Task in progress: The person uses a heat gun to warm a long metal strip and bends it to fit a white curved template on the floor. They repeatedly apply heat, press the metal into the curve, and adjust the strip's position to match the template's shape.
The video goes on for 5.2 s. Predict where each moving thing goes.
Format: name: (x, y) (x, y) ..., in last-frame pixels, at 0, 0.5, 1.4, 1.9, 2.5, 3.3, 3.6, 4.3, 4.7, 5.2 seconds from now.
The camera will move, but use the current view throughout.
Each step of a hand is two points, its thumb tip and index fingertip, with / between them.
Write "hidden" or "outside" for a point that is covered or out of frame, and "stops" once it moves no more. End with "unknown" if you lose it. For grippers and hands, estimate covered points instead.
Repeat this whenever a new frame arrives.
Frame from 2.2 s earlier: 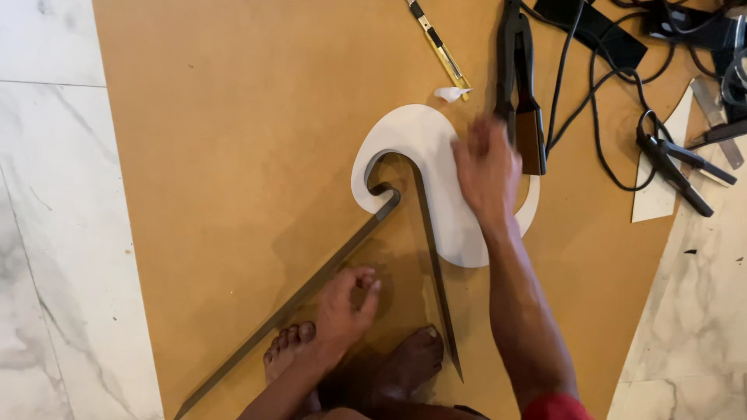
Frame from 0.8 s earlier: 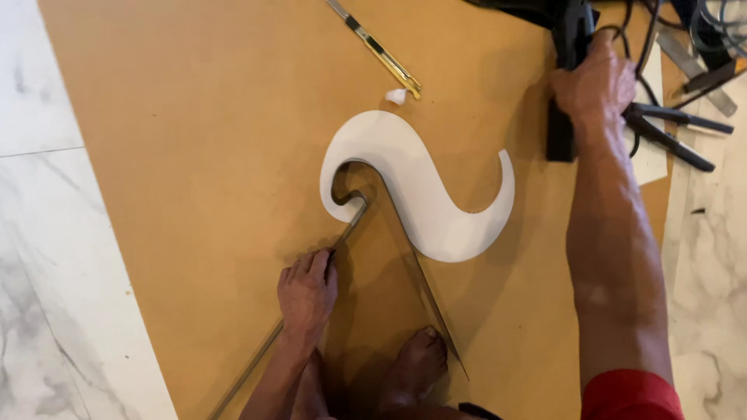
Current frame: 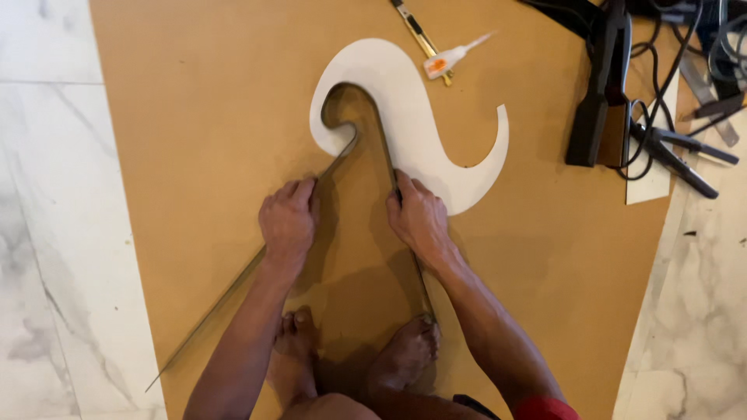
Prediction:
white S-shaped template: (412, 131) (422, 107) (426, 183) (404, 200) (361, 222) (285, 194) (289, 188) (279, 186) (272, 186) (262, 191)
long dark bent strip: (334, 90) (353, 41) (442, 104) (445, 121) (435, 185) (404, 226) (398, 230) (380, 236) (375, 240) (352, 265)
left hand: (314, 198)/(312, 183) (312, 144)/(315, 135) (347, 102)/(361, 106) (360, 185)/(362, 189) (340, 183)/(344, 187) (355, 204)/(353, 203) (328, 222)/(314, 193) (354, 223)/(317, 189) (346, 226)/(311, 192) (324, 240)/(299, 203)
right hand: (391, 197)/(394, 177) (384, 163)/(393, 140) (354, 205)/(383, 182) (433, 163)/(436, 151) (407, 210)/(416, 207) (415, 212)/(418, 199) (409, 217)/(411, 204) (410, 180)/(411, 173) (385, 105)/(409, 73) (396, 158)/(428, 122)

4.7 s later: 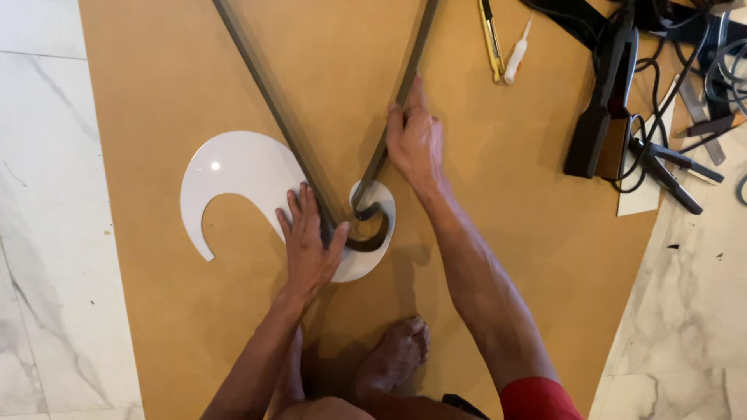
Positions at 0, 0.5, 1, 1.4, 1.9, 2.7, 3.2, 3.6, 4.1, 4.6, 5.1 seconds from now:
white S-shaped template: (268, 181) (256, 185) (310, 175) (329, 159) (321, 161) (333, 150) (330, 141) (320, 142) (321, 145) (323, 148) (350, 154)
long dark bent strip: (373, 243) (350, 267) (343, 282) (341, 270) (344, 257) (348, 255) (343, 250) (338, 250) (337, 249) (318, 254) (320, 256)
large black corded flat iron: (607, 93) (607, 93) (607, 93) (607, 93) (607, 93) (613, 86) (508, 254) (397, 256) (381, 250) (372, 262) (383, 276)
left hand: (344, 226)/(310, 190) (319, 240)/(296, 201) (329, 247)/(337, 203) (334, 233)/(351, 192) (362, 276)/(317, 201) (367, 258)/(324, 214) (361, 252)/(324, 215) (359, 254)/(323, 206) (358, 253)/(324, 205) (343, 259)/(318, 210) (338, 263)/(330, 210)
right hand: (393, 105)/(419, 73) (401, 161)/(435, 125) (435, 225)/(434, 222) (430, 234)/(436, 231) (434, 225)/(439, 210) (583, 96)/(616, 102) (443, 264)/(459, 219) (369, 258)/(391, 231) (357, 247)/(368, 228) (351, 253)/(366, 236) (360, 272)/(376, 251)

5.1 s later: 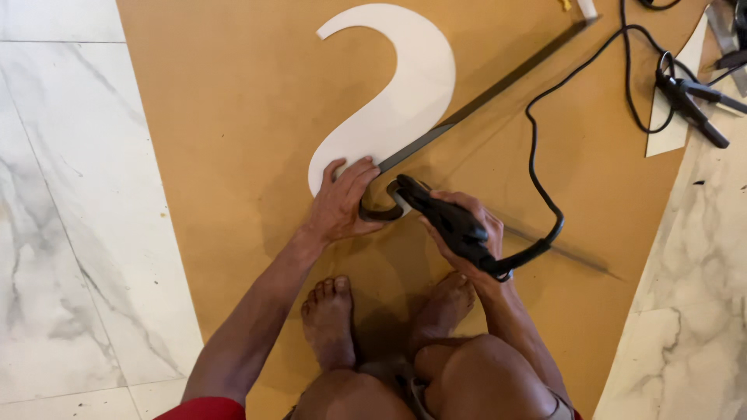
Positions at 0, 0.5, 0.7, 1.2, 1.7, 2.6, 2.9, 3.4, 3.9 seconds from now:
white S-shaped template: (393, 111) (425, 84) (422, 83) (414, 83) (416, 81) (417, 83) (419, 83) (415, 87) (414, 88)
long dark bent strip: (371, 215) (391, 180) (389, 180) (388, 180) (387, 179) (388, 183) (388, 183) (385, 184) (381, 185)
large black corded flat iron: (447, 222) (486, 183) (475, 183) (464, 172) (461, 170) (462, 173) (464, 175) (455, 179) (452, 183)
left hand: (387, 221)/(379, 168) (405, 192)/(382, 139) (409, 187)/(375, 140) (408, 185)/(381, 142) (408, 189)/(378, 140) (406, 187)/(374, 135) (405, 189)/(376, 137) (402, 186)/(374, 136) (402, 193)/(375, 139)
right hand: (422, 221)/(438, 199) (446, 185)/(472, 166) (440, 188)/(467, 170) (437, 185)/(463, 164) (440, 181)/(463, 159) (437, 182)/(462, 161) (438, 181)/(463, 160) (430, 187)/(458, 162) (431, 184)/(462, 161)

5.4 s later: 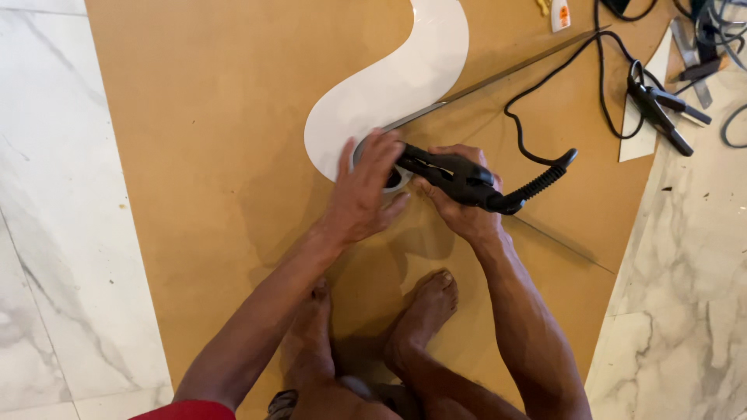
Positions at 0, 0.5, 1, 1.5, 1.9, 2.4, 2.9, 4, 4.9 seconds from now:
long dark bent strip: (388, 177) (365, 127) (365, 127) (360, 169) (362, 175) stops
left hand: (411, 193)/(392, 139) (454, 198)/(461, 145) (429, 213)/(421, 137) (386, 199)/(365, 146) (394, 198)/(350, 140) (389, 189)/(350, 140) (383, 185)/(348, 139) (384, 184)/(349, 139) (384, 186)/(358, 143)
right hand: (418, 180)/(436, 158) (434, 186)/(453, 150) (422, 183)/(436, 147) (419, 181)/(432, 148) (417, 181)/(433, 148) (419, 179)/(431, 149) (420, 178)/(431, 148) (419, 176)/(428, 148) (419, 178)/(424, 146)

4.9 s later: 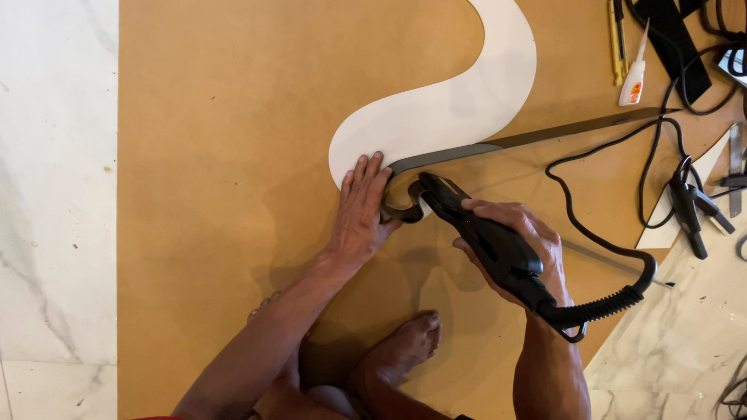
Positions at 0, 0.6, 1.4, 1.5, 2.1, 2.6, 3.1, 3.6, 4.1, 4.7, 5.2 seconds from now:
white S-shaped template: (444, 113) (444, 112) (444, 107) (446, 106) (452, 107) (451, 110) (450, 109) (459, 114) (465, 114) (469, 119) (473, 122)
long dark bent strip: (389, 211) (389, 211) (385, 210) (385, 209) (383, 203) (383, 206) (382, 206) (383, 203) (383, 198) stops
left hand: (403, 216)/(390, 167) (402, 215)/(390, 168) (404, 221)/(369, 148) (403, 220)/(369, 147) (391, 221)/(365, 126) (392, 224)/(363, 128) (391, 224)/(366, 126) (391, 225)/(373, 122) (386, 219)/(379, 119) (381, 213)/(392, 115) (382, 216)/(397, 113)

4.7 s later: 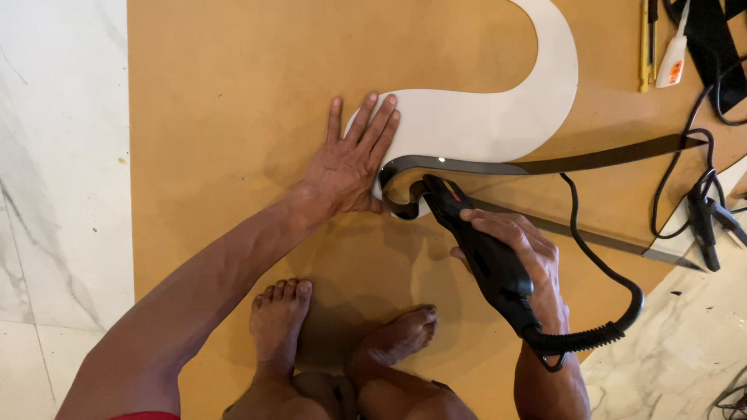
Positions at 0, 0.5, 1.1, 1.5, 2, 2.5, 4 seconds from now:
white S-shaped template: (476, 124) (480, 127) (482, 132) (484, 136) stops

